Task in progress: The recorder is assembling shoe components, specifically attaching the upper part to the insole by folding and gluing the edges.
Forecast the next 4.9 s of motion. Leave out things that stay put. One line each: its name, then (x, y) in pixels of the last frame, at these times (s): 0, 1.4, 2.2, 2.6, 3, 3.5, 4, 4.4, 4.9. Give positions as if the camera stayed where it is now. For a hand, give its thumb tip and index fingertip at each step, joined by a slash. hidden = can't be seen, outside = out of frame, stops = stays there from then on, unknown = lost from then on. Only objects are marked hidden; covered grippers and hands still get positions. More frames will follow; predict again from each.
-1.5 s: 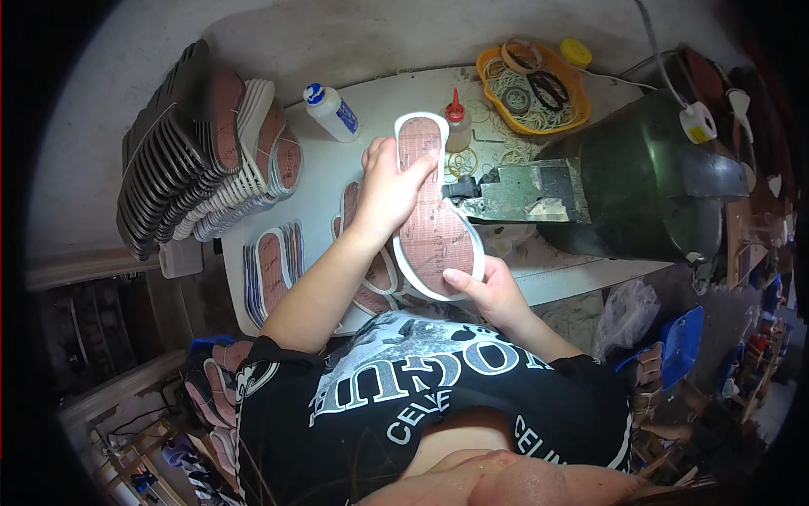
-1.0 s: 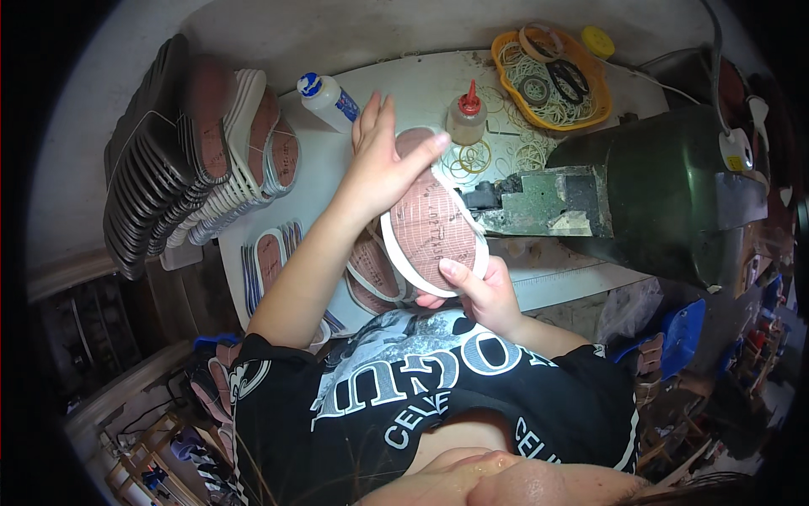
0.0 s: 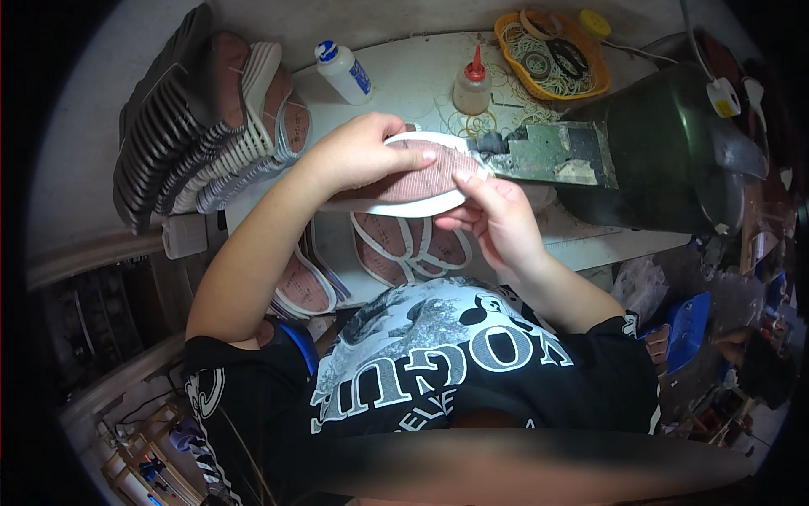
pink insole with white edging: (404, 180) (459, 178) (435, 133) (401, 201) (478, 223) (461, 168) (343, 214) (367, 176) (367, 176)
pink insole with white edging: (301, 282) (301, 282) (301, 282) (301, 282) (301, 282) (301, 282) (298, 260) (302, 248) (424, 208)
left hand: (436, 159)/(408, 156) (441, 116)/(406, 146) (446, 160)/(426, 138) (448, 168)/(427, 180) (462, 159)/(429, 200) (450, 113)/(421, 149) (293, 226)/(277, 221) (315, 264)/(277, 251) (416, 209)/(422, 180)
right hand: (466, 174)/(441, 178) (458, 231)/(438, 237) (468, 175)/(439, 183) (467, 165)/(441, 178) (480, 236)/(465, 236) (488, 203)/(470, 204) (379, 249)/(397, 229) (389, 263)/(383, 244) (452, 222)/(410, 221)

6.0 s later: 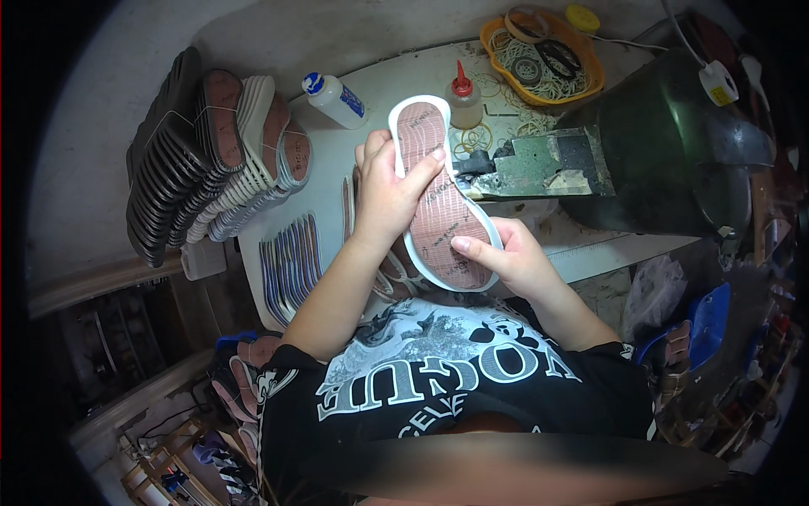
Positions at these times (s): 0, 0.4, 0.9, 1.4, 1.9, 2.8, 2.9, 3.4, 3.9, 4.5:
pink insole with white edging: (439, 196) (448, 185) (431, 202) (419, 186) (405, 210) (444, 223) (446, 216) (444, 181) (432, 176) (387, 233)
left hand: (441, 159)/(426, 143) (447, 142)/(423, 134) (450, 173)/(450, 131) (431, 177)/(414, 155) (425, 182)/(394, 188) (442, 189)/(425, 205) (439, 180)/(423, 202) (427, 127)/(376, 130) (433, 178)/(424, 146) (432, 187)/(422, 195)
right hand: (460, 246)/(447, 243) (464, 266)/(454, 264) (450, 226)/(432, 236) (452, 213)/(430, 207) (460, 194)/(440, 205) (462, 237)/(452, 227) (455, 293)/(449, 284) (456, 227)/(444, 235) (454, 193)/(434, 205) (459, 187)/(436, 199)

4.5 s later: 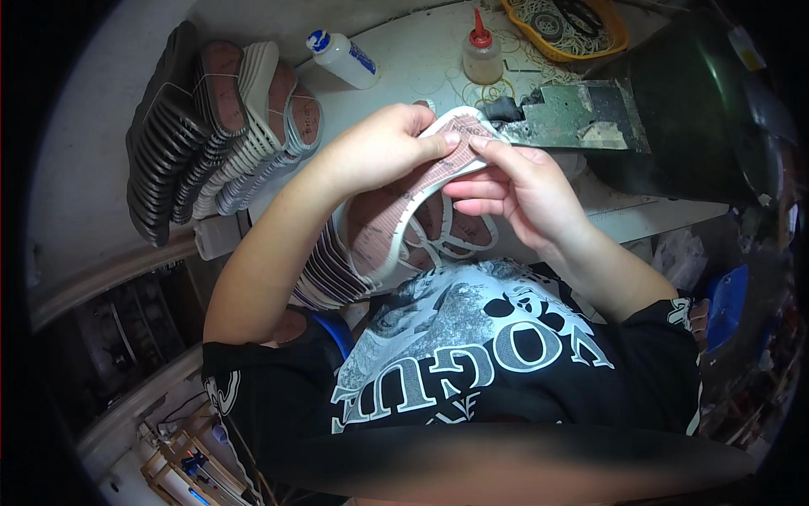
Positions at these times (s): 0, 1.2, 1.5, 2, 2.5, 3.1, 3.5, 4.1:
pink insole with white edging: (404, 192) (379, 183) (383, 199) stops
pink insole with white edging: hidden hidden (286, 247) (280, 250) (294, 245) (394, 190) (392, 195) (420, 176)
left hand: (452, 141)/(441, 152) (268, 190)/(294, 207) (292, 248)/(282, 252) (287, 258)/(272, 260) (302, 272)/(273, 241) (416, 239)/(367, 191) (411, 241)/(363, 198) (391, 169)/(409, 151)
right hand: (483, 139)/(457, 154) (418, 221)/(416, 198) (419, 260)/(394, 240) (454, 250)/(431, 225) (470, 236)/(446, 213) (533, 197)/(517, 200) (539, 191)/(533, 202) (503, 185)/(480, 181)

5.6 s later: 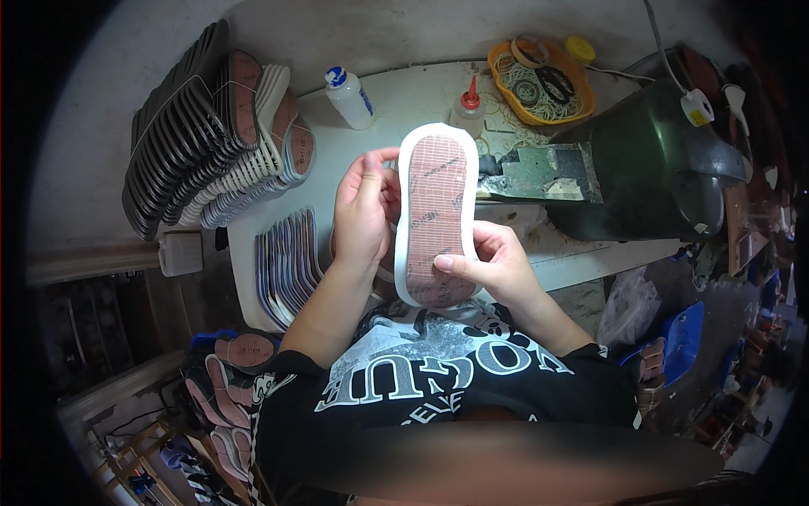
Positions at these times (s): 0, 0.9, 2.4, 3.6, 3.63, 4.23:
pink insole with white edging: (437, 215) (437, 198) (407, 221) (380, 228) (383, 226) (419, 204)
left hand: (375, 156)/(406, 156) (458, 199)/(445, 169) (346, 110)/(334, 103) (353, 206)/(361, 183) (358, 206)/(365, 183) (444, 207)/(419, 166)
right hand: (444, 263)/(431, 238) (454, 228)/(444, 236) (444, 294)/(436, 284) (398, 271)/(388, 269) (397, 276)/(389, 273) (430, 263)/(428, 270)

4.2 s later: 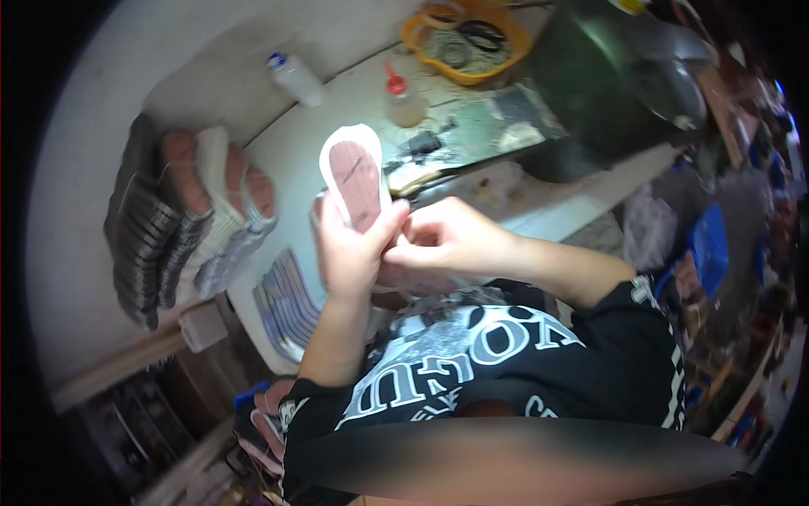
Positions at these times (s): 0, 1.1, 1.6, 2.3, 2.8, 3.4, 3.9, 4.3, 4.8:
pink insole with white edging: (369, 213) (394, 186) (383, 193) (365, 209) (407, 234) (372, 238) (359, 283) (373, 307) (382, 328)
left hand: (393, 206)/(358, 175) (380, 136)/(365, 141) (387, 194)/(383, 160) (370, 191)/(345, 193) (394, 189)/(387, 230) (358, 247)/(365, 234) (341, 270)/(328, 239) (355, 285)/(340, 265) (359, 312)/(344, 289)
right hand: (399, 266)/(405, 272) (425, 255)/(413, 264) (401, 212)/(386, 228) (405, 188)/(391, 208) (417, 251)/(406, 241) (414, 287)/(421, 275) (405, 316)/(403, 283) (402, 272)/(406, 273) (393, 291)/(403, 288)

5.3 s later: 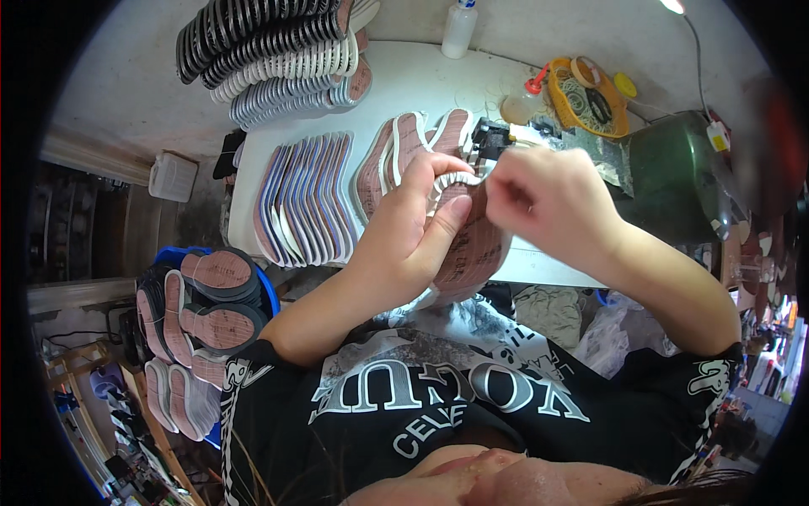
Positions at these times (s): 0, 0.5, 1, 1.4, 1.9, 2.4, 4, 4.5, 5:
pink insole with white edging: (465, 238) (476, 242) (456, 181) (472, 161) (494, 172) (507, 175) (515, 145) (507, 144) (492, 128)
left hand: (465, 201)/(463, 176) (490, 195)/(484, 161) (497, 147)/(479, 150) (516, 135)/(495, 140) (511, 144)/(481, 152) (511, 131)/(473, 143) (520, 142)/(514, 125) (510, 133)/(498, 120) (510, 129)/(493, 128)
right hand: (494, 199)/(511, 195) (521, 187)/(530, 181) (478, 185)/(457, 189) (494, 166)/(470, 160) (513, 185)/(487, 178) (512, 200)/(494, 193) (517, 165)/(491, 165) (530, 158)/(495, 158) (531, 143)/(496, 146)

